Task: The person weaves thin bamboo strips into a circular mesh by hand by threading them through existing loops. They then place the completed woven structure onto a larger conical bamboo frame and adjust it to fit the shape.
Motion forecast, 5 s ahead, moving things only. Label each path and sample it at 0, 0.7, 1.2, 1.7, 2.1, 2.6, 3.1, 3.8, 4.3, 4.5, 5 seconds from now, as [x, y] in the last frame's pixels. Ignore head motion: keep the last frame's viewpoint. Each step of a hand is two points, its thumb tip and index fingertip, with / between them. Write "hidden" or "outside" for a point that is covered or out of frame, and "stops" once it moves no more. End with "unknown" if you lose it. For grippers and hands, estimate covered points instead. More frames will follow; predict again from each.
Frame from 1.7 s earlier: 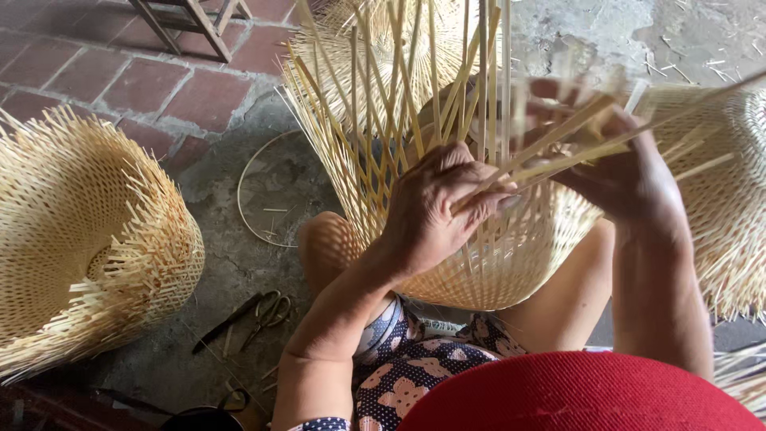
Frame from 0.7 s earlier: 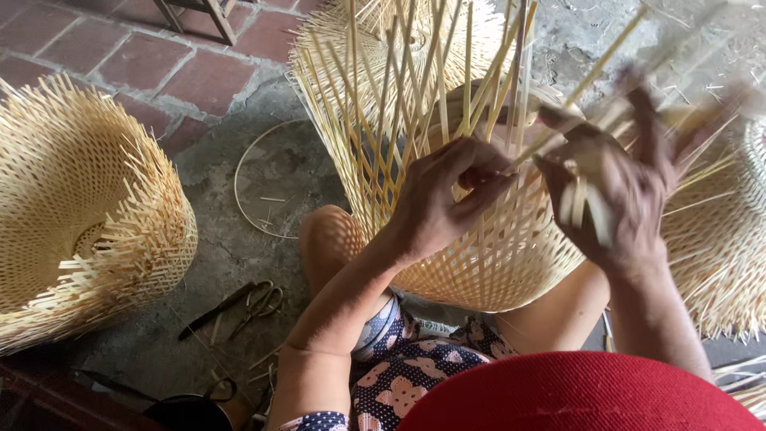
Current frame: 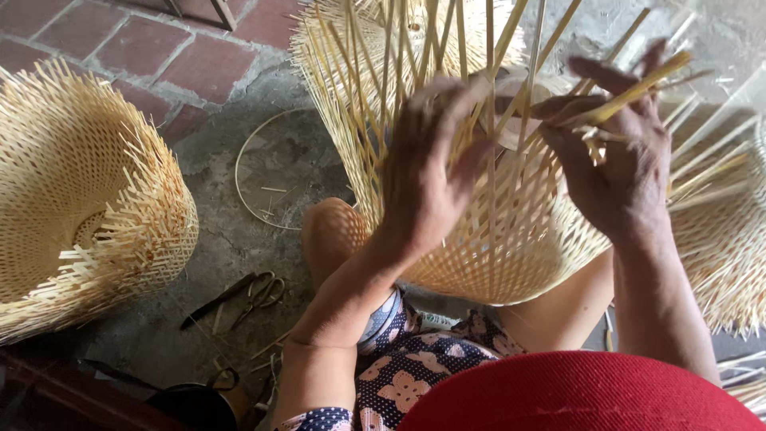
partly woven bamboo basket: [476, 210] [490, 214] [496, 214] [489, 216] [483, 213] [487, 214] [476, 207] [485, 213] stops
left hand: [495, 129]/[477, 99] [509, 193]/[502, 167] [509, 191]/[486, 169] [508, 191]/[514, 169] [499, 179]/[500, 156] [498, 185]/[497, 172] [479, 154]/[462, 116] [517, 192]/[510, 158] [509, 179]/[506, 126] [501, 178]/[496, 158] [507, 197]/[500, 147]
right hand: [549, 115]/[551, 119] [544, 176]/[552, 165] [550, 155]/[554, 147] [533, 171]/[537, 138] [534, 167]/[545, 152] [526, 148]/[542, 133] [533, 139]/[543, 150] [556, 169]/[566, 147] [551, 168]/[561, 168] [558, 158]/[567, 150] [558, 159]/[565, 160]

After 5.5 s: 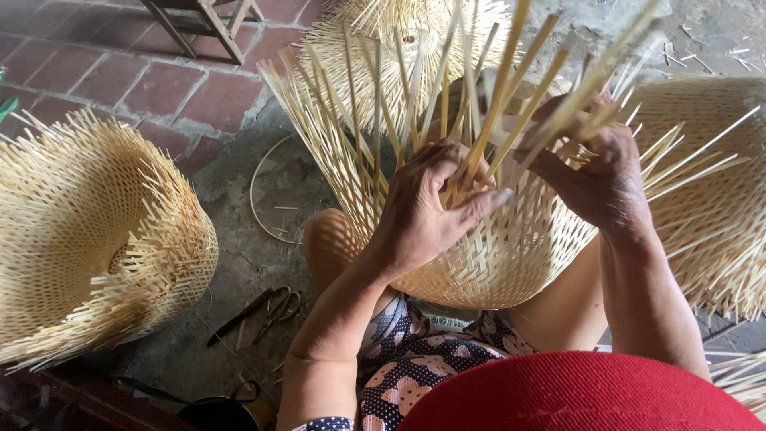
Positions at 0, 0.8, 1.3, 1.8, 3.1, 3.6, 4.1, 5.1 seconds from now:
partly woven bamboo basket: [476, 215] [480, 212] [472, 215] [465, 216] [476, 201] [474, 199] [477, 193] [462, 203]
left hand: [504, 201]/[485, 175] [496, 196]/[492, 183] [487, 178]/[479, 170] [478, 171]/[465, 161] [470, 226]/[466, 234] [466, 219]/[463, 223] [461, 247]/[450, 244] [428, 184]/[392, 148]
right hand: [520, 154]/[524, 142] [515, 167]/[519, 103] [509, 146]/[519, 103] [526, 134]/[512, 144] [493, 138]/[500, 124] [489, 141]/[485, 129] [500, 132]/[516, 116] [506, 133]/[512, 119]

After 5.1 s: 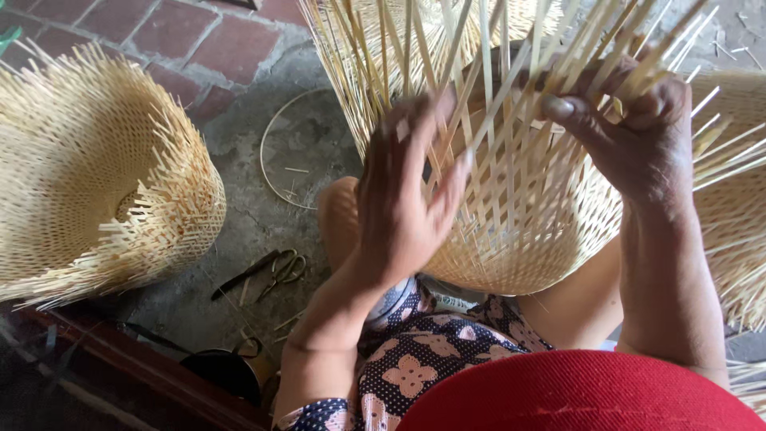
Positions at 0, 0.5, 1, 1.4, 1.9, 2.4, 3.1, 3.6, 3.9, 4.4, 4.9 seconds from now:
partly woven bamboo basket: [497, 180] [501, 184] [500, 193] [514, 198] [517, 195] [511, 194] [497, 189] [494, 185] [492, 183] [496, 179] [500, 184]
left hand: [463, 156]/[432, 111] [470, 132]/[463, 126] [546, 183]/[535, 157] [547, 190]/[534, 173] [533, 185]/[529, 164] [534, 180]/[526, 168] [513, 159]/[497, 143] [508, 146]/[474, 68] [503, 131]/[496, 136] [496, 137]/[489, 119] [515, 166]/[510, 153]
right hand: [556, 108]/[565, 93] [550, 108]/[568, 65] [579, 132]/[589, 126] [569, 161]/[570, 129] [568, 145]/[597, 106] [559, 140]/[571, 96] [527, 119]/[541, 111] [537, 142]/[554, 137] [538, 156]/[542, 134] [566, 123]/[582, 110] [557, 141]/[561, 74]

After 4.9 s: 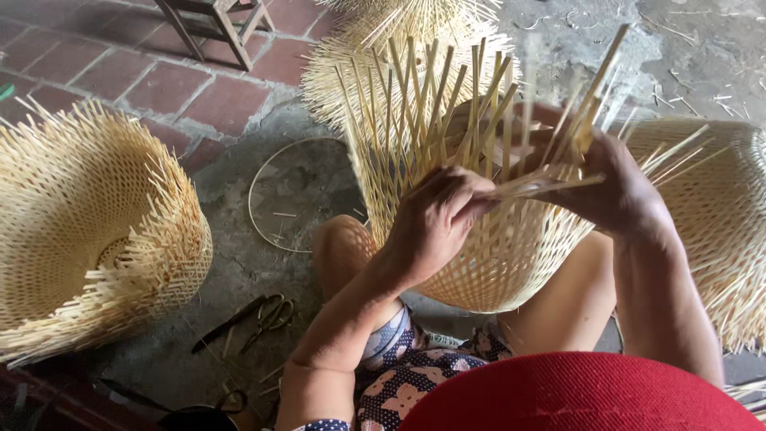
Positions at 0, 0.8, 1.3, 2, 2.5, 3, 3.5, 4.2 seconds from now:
partly woven bamboo basket: [481, 218] [482, 216] [473, 215] [477, 216] [475, 213] [467, 208] [470, 215] [480, 218]
left hand: [495, 202]/[490, 191] [493, 200]/[496, 194] [488, 179]/[450, 126] [508, 194]/[498, 183] [498, 188]/[491, 175] [488, 177]/[456, 130] [527, 194]/[516, 185] [511, 193]/[506, 162]
right hand: [529, 181]/[530, 125] [482, 173]/[487, 161] [504, 163]/[504, 157] [543, 164]/[552, 164] [525, 161]/[542, 142] [517, 164]/[534, 157] [600, 159]/[607, 167] [549, 156]/[571, 164]

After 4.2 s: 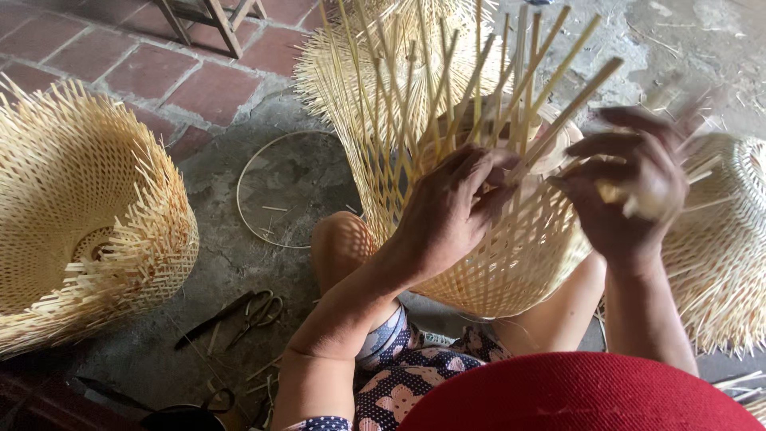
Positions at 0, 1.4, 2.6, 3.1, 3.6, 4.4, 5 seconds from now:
partly woven bamboo basket: [481, 218] [474, 214] [472, 210] [466, 213] [467, 215] [476, 219] [483, 224]
left hand: [513, 194]/[510, 163] [514, 186]/[504, 156] [506, 186]/[496, 179] [497, 175]/[479, 147] [488, 172]/[476, 156] [507, 179]/[499, 146] [513, 200]/[508, 180]
right hand: [552, 157]/[574, 166] [533, 153]/[553, 142] [525, 145]/[527, 129] [526, 139]/[538, 137] [506, 135]/[517, 127] [592, 160]/[598, 149] [566, 159]/[571, 167]

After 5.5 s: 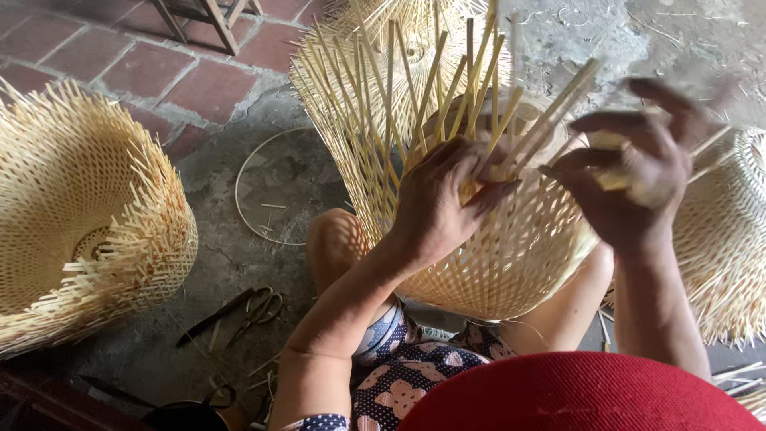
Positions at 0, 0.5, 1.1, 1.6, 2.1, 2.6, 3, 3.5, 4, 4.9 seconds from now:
partly woven bamboo basket: [479, 221] [479, 225] [476, 222] [481, 222] [481, 223] [486, 226] [488, 225] [490, 229] [492, 230] [479, 228]
left hand: [505, 190]/[489, 160] [502, 186]/[496, 165] [487, 183]/[476, 147] [473, 186]/[460, 180] [518, 214]/[505, 182] [515, 210]/[501, 159] [504, 217]/[509, 164] [510, 214]/[503, 160] [518, 215]/[513, 194] [517, 208]/[504, 198]
right hand: [542, 153]/[575, 156] [534, 153]/[545, 152] [516, 147]/[522, 146] [579, 157]/[591, 157] [566, 159]/[573, 147] [559, 166]/[570, 166] [553, 168]/[563, 170] [555, 173]/[566, 178] [549, 183]/[553, 160] [551, 166]/[569, 168]

